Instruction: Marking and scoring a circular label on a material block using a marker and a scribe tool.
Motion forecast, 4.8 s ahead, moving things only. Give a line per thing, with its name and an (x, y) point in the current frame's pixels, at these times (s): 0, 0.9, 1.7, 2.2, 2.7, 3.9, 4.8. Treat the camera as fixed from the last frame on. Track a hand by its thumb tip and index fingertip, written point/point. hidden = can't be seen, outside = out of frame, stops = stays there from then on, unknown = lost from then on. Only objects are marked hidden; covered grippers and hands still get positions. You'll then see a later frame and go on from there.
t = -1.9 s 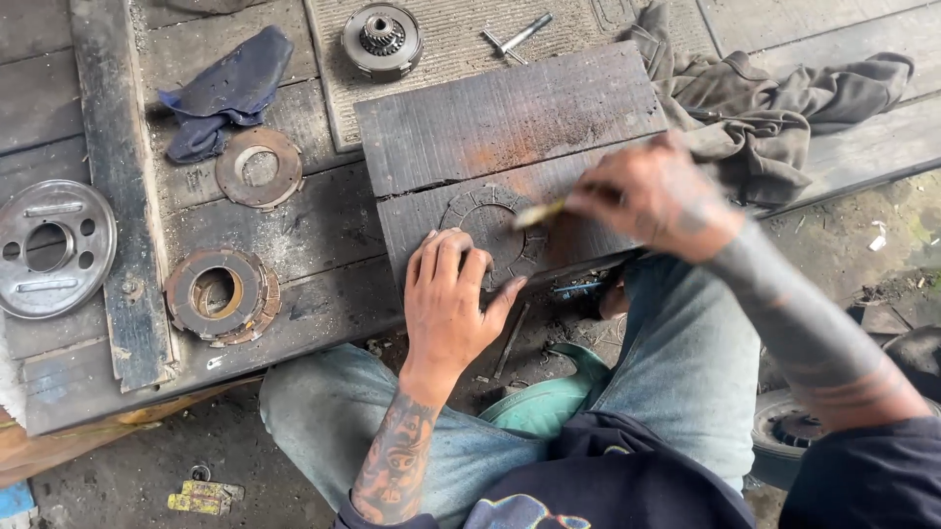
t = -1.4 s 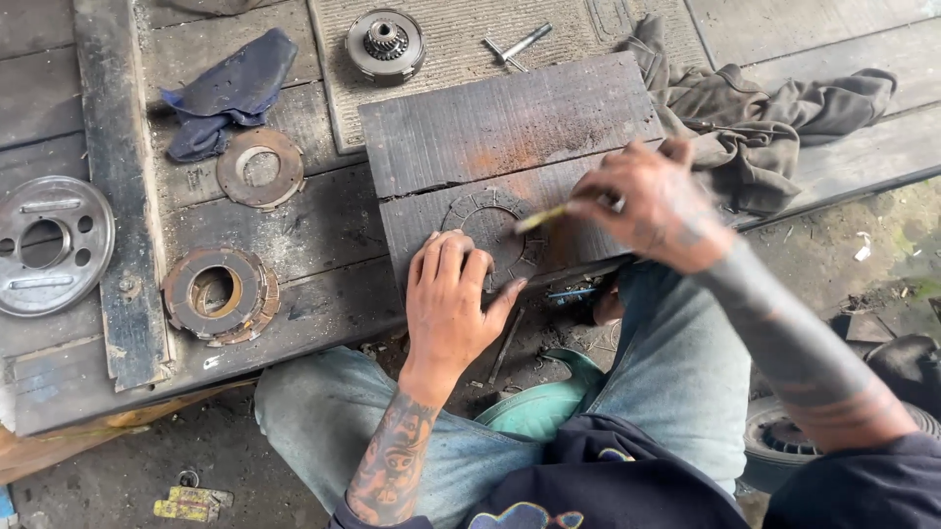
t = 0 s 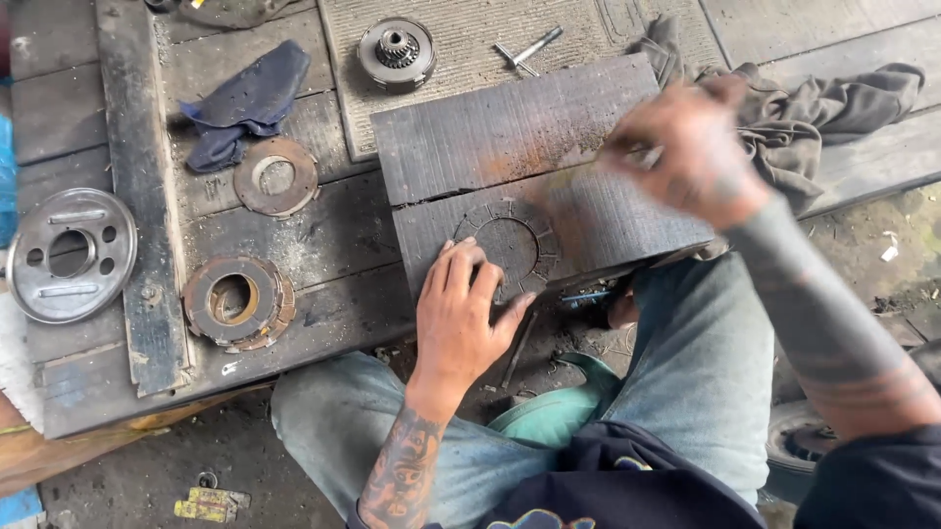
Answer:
yellow-handled wire brush: (617, 157) (592, 190) (587, 176) (599, 138) (610, 138) (576, 161) (598, 135)
left hand: (529, 292)/(496, 281) (527, 296)/(496, 282) (511, 304)/(497, 281) (530, 304)/(497, 289) (529, 304)/(498, 288) (506, 315)/(495, 299) (501, 314)/(493, 301)
right hand: (607, 152)/(610, 155) (580, 194)/(587, 183) (572, 184)/(582, 170) (595, 139)/(604, 128) (602, 133)/(614, 126) (570, 159)/(574, 157) (580, 136)/(595, 125)

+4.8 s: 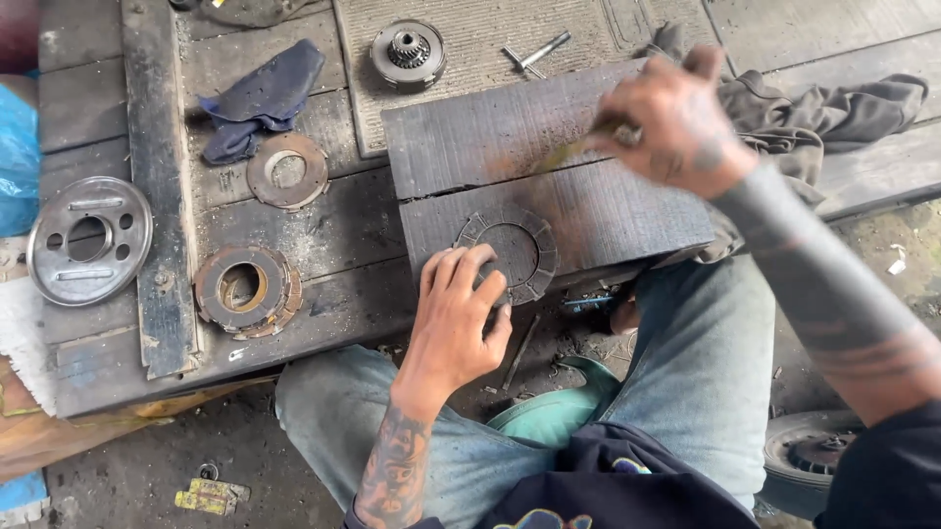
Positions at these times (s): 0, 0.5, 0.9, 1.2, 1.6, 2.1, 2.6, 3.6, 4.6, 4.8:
dark grooved clutch friction ring: (506, 254) (507, 245) (506, 254) (506, 256) (515, 256) (523, 258) (521, 256) (526, 252) (522, 244) (516, 247)
yellow-handled wire brush: (606, 135) (583, 151) (577, 134) (573, 150) (590, 123) (576, 172) (571, 187) (567, 173) (612, 155) (589, 194)
left hand: (505, 307)/(497, 293) (489, 298)/(490, 284) (487, 307)/(489, 292) (487, 306)/(488, 293) (488, 307)/(495, 294) (510, 314)/(498, 286) (543, 300)/(498, 285) (493, 295)/(498, 255) (521, 303)/(551, 278) (535, 299)/(542, 273)
right hand: (587, 135)/(603, 125) (570, 154)/(570, 150) (560, 143)/(575, 134) (557, 167)/(559, 146) (571, 132)/(590, 121) (572, 186)/(575, 169) (553, 194)/(570, 185) (559, 186)/(569, 170) (590, 167)/(597, 157) (555, 217)/(567, 207)

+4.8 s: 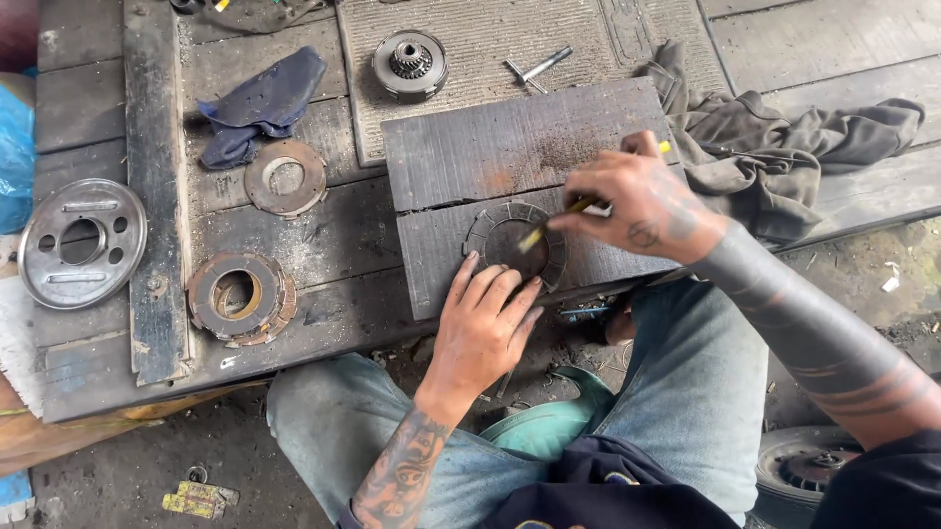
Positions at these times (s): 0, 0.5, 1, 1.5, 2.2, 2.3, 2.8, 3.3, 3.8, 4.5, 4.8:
yellow-handled wire brush: (591, 198) (586, 179) (596, 190) (596, 200) (583, 184) (619, 132) (594, 168) (577, 193) (578, 194) (592, 190) (632, 134)
left hand: (534, 301)/(542, 276) (521, 308)/(534, 286) (523, 308)/(534, 292) (517, 321)/(536, 276) (526, 316)/(535, 287) (529, 321)/(537, 294) (525, 321)/(536, 295) (518, 314)/(531, 289) (529, 316)/(515, 304) stops
right hand: (556, 221)/(569, 210) (556, 210)/(581, 192) (563, 217)/(581, 199) (570, 224)/(588, 208) (561, 212)/(568, 185) (586, 155)/(605, 139) (564, 194)/(581, 185) (550, 220)/(558, 193) (550, 222)/(561, 201) (571, 216)/(580, 191) (595, 157)/(619, 144)

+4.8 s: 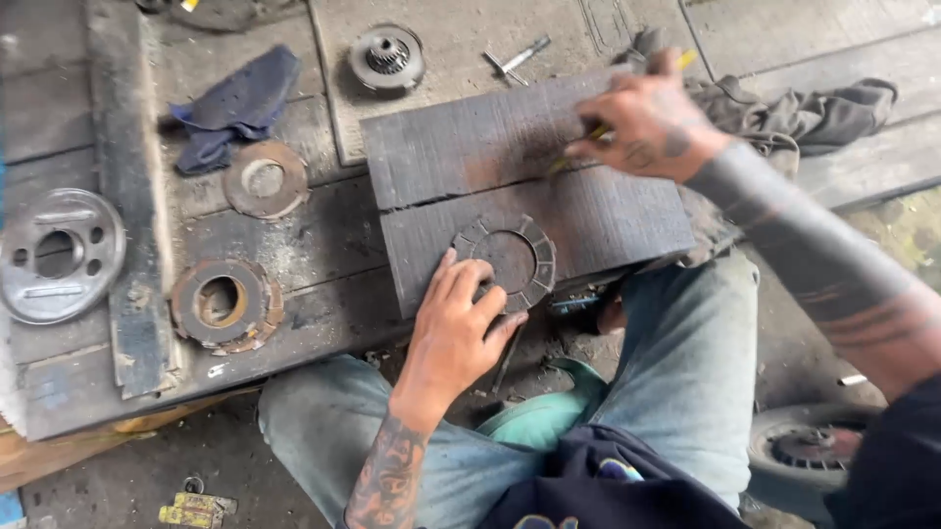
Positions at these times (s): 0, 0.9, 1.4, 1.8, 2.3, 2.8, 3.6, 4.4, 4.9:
dark grooved clutch friction ring: (504, 262) (503, 254) (497, 257) (506, 262) (509, 269) (509, 268) (497, 286) (469, 291) (455, 287)
yellow-handled wire brush: (610, 125) (570, 129) (547, 170) (562, 127) (533, 179) (538, 170) (714, 275) (594, 182) (632, 150)
left hand: (521, 315)/(496, 305) (517, 306)/(508, 299) (501, 314)/(513, 291) (505, 319)/(520, 299) (489, 322)/(505, 304) (487, 319)/(504, 301) (471, 323)/(489, 311) (437, 341)/(456, 325) (481, 338)/(435, 320)
right hand: (575, 150)/(598, 136) (546, 153)/(572, 134) (531, 202)/(548, 186) (536, 161)/(561, 145) (516, 212)/(537, 198) (533, 200)/(540, 179) (687, 269)/(685, 267) (550, 178)/(548, 169) (576, 166)/(574, 154)

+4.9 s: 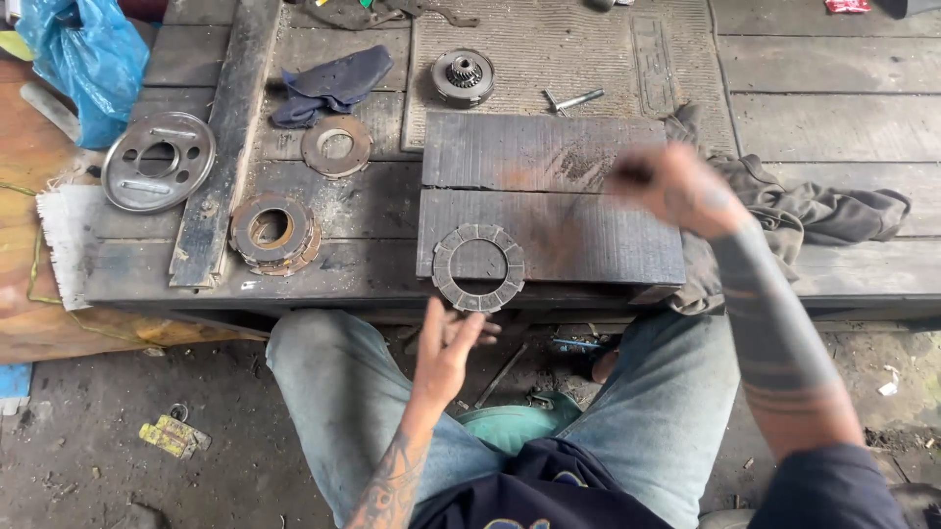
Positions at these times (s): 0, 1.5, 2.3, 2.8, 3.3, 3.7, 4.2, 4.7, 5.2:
dark grooved clutch friction ring: (478, 267) (489, 229) (508, 248) (513, 253) (511, 248) stops
yellow-handled wire brush: (654, 176) (648, 177) (632, 188) stops
dark-handled screwdriver scribe: hidden hidden (757, 220) (779, 196) (648, 174) (575, 160) (572, 164) (580, 166) (573, 172)
left hand: (488, 310)/(452, 297) (471, 278)/(476, 255) (506, 296)/(482, 241) (516, 306)/(494, 207) (519, 300)/(503, 214) (524, 290)/(501, 211) stops
right hand: (607, 189)/(609, 182) (634, 187)/(642, 174) (763, 226)/(762, 203) (807, 214)/(802, 211) (601, 204)/(602, 198) (545, 188)/(554, 179) (539, 192)/(547, 185) (547, 192)/(551, 186) (541, 200)/(547, 193)

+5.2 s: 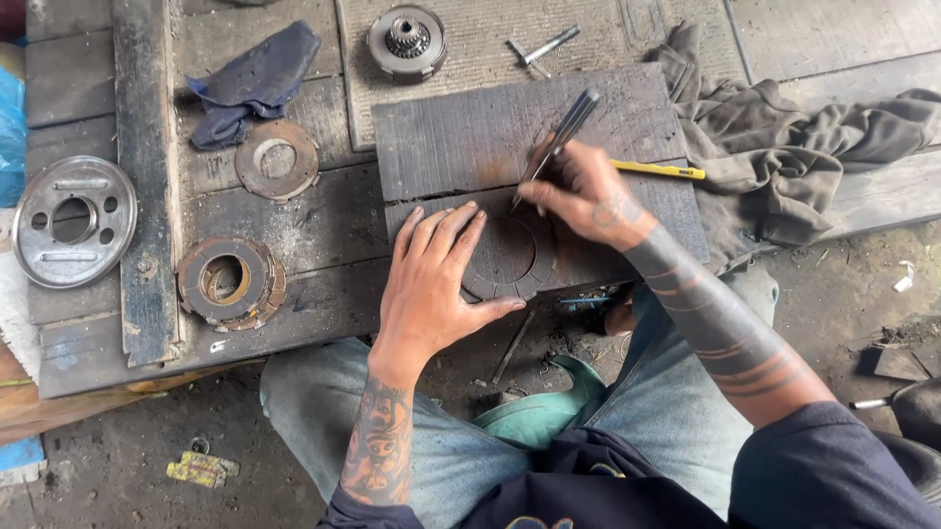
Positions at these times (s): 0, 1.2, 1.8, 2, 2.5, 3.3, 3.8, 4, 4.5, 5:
dark grooved clutch friction ring: (501, 251) (516, 240) (516, 239) (515, 240) (514, 237) (519, 245) stops
dark-handled screwdriver scribe: (556, 148) (548, 136) (556, 135) (556, 139) (550, 126) (615, 102) (576, 139) (576, 141) (572, 147) (568, 150)
left hand: (523, 305)/(485, 213) (548, 285)/(492, 208) (548, 284)/(490, 207) (548, 285)/(490, 208) (546, 284)/(490, 208) (541, 293)/(477, 236) (525, 305)/(496, 243) stops
right hand: (523, 191)/(529, 179) (523, 170)/(531, 169) (523, 170)/(529, 170) (522, 173)/(529, 172) (522, 162)/(530, 167) (568, 135)/(591, 112) (541, 159)/(551, 161) (541, 158)/(551, 163) (538, 164)/(547, 169) (537, 171)/(547, 175)

